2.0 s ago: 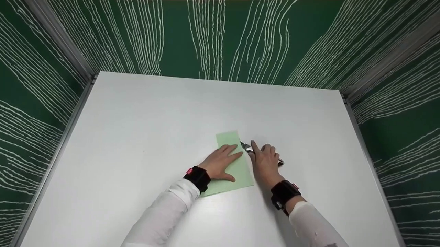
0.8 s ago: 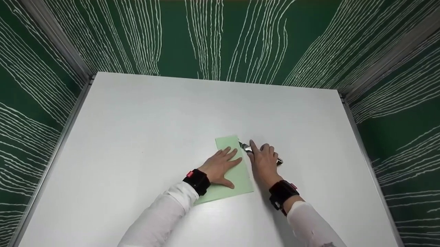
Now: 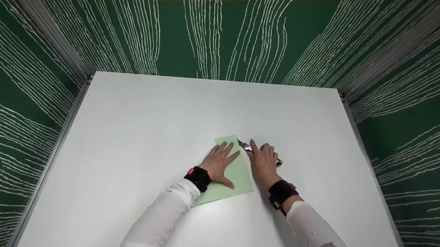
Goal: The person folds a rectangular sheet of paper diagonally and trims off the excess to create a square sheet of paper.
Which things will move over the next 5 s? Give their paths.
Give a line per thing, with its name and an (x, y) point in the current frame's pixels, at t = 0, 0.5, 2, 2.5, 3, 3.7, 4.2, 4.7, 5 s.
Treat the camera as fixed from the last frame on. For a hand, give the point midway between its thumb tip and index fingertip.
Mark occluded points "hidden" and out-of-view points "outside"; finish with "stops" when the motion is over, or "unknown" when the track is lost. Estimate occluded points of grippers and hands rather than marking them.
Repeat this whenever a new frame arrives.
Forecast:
silver and black utility knife: (259, 152) (256, 149) (285, 147) stops
light green paper sheet with diagonal fold: (225, 179) hidden (225, 177) (225, 172) (224, 172) (225, 172) (227, 171) stops
light green paper strip: (232, 164) hidden (234, 162) (232, 156) (232, 156) (236, 156) (240, 155) (245, 155) (249, 155)
right hand: (258, 145) (257, 141) (288, 139) (289, 139) (268, 143) (244, 170) (251, 168) (253, 165) (257, 164)

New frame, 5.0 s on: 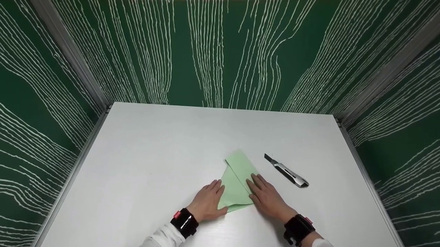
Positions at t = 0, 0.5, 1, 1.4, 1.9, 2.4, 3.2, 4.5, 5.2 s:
light green paper sheet with diagonal fold: (231, 190) (232, 190) (226, 181) (226, 179) (228, 176) (222, 162) (212, 175) stops
light green paper strip: (250, 176) (257, 177) (262, 175) stops
left hand: (234, 195) (231, 194) (225, 190) (224, 187) (220, 182) (209, 165) (214, 190) (217, 183) (216, 180)
right hand: (258, 186) (266, 186) (270, 186) (258, 179) (249, 169) (244, 160) (245, 174) (225, 171) (228, 158)

